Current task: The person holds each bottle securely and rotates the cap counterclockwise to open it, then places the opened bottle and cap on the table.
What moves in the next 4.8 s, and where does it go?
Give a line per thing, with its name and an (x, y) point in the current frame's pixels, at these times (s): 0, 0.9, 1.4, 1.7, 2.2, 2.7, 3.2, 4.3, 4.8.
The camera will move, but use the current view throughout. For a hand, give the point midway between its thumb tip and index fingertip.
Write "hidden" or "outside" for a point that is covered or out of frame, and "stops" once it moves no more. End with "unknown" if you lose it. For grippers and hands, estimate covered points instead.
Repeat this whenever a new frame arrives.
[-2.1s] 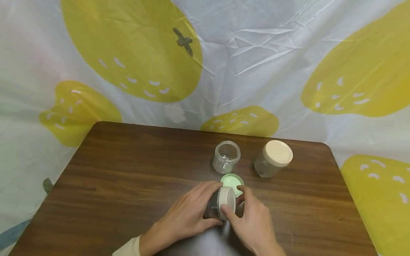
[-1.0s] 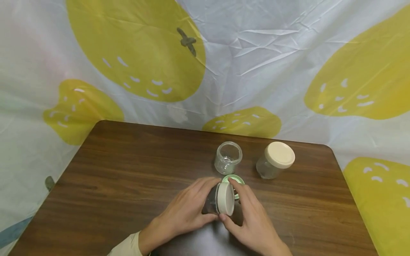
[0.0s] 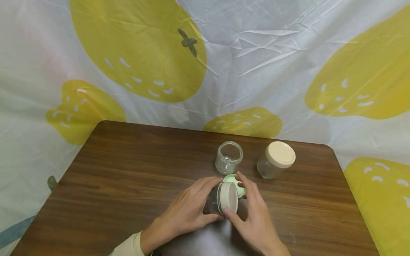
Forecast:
small glass jar with dark bottom: (214, 198) (213, 199) (211, 197) (211, 192) (209, 186) (199, 170) (195, 161) (196, 157) (194, 156)
small grey-white lid: (229, 198) (228, 199) (226, 197) (228, 192) (233, 188) (227, 190) (214, 187) (200, 182) (198, 184)
left hand: (224, 194) (223, 195) (220, 192) (219, 188) (214, 182) (205, 166) (200, 157) (200, 153) (196, 154)
right hand: (232, 187) (227, 193) (226, 190) (228, 188) (234, 185) (230, 188) (217, 185) (204, 182) (203, 184)

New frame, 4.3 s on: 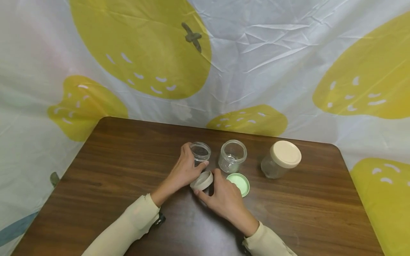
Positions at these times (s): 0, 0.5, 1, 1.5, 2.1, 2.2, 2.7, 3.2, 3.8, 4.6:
left hand: (202, 151) (198, 152) (198, 153) (197, 152) (209, 143) (213, 143) (247, 162) (270, 165) (272, 157) (275, 156)
right hand: (207, 181) (206, 183) (206, 183) (206, 185) (226, 181) (236, 181) (278, 180) (297, 163) (289, 153) (284, 154)

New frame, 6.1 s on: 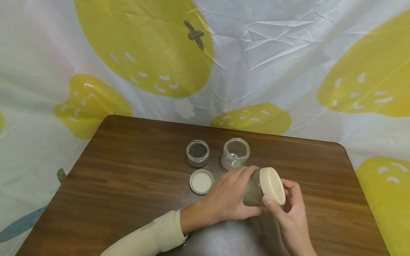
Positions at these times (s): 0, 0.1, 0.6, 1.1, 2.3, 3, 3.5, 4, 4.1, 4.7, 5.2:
tall ribbed glass jar: (258, 189) (254, 193) (243, 207) (243, 211) (240, 213) (238, 215) (238, 216) (238, 213) (237, 212) (238, 209) (237, 208)
large cream lid: (272, 186) (269, 190) (257, 207) (256, 211) (254, 211) (254, 214) (254, 215) (253, 212) (253, 211) (253, 207) (251, 207)
left hand: (261, 185) (258, 190) (247, 202) (247, 205) (245, 205) (244, 210) (244, 210) (243, 207) (243, 206) (244, 203) (243, 202)
right hand: (268, 186) (265, 189) (254, 201) (253, 203) (249, 205) (247, 207) (248, 209) (248, 207) (249, 203) (250, 197) (248, 198)

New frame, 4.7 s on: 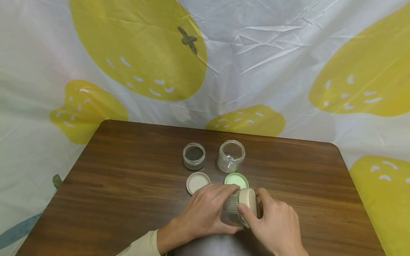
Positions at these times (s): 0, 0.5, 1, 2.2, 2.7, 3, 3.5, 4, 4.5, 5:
tall ribbed glass jar: (234, 209) (232, 208) (231, 209) (232, 212) (231, 210) (229, 209) (232, 207) (240, 204) (245, 196) (258, 183)
large cream lid: (249, 207) (247, 207) (247, 209) (248, 212) (248, 210) (246, 209) (251, 208) (263, 208) (271, 207) (267, 207)
left hand: (240, 203) (239, 203) (236, 202) (238, 207) (236, 205) (236, 204) (238, 202) (243, 202) (248, 196) (260, 182)
right hand: (246, 198) (243, 198) (241, 202) (247, 198) (243, 198) (241, 200) (247, 202) (258, 202) (268, 201) (278, 196)

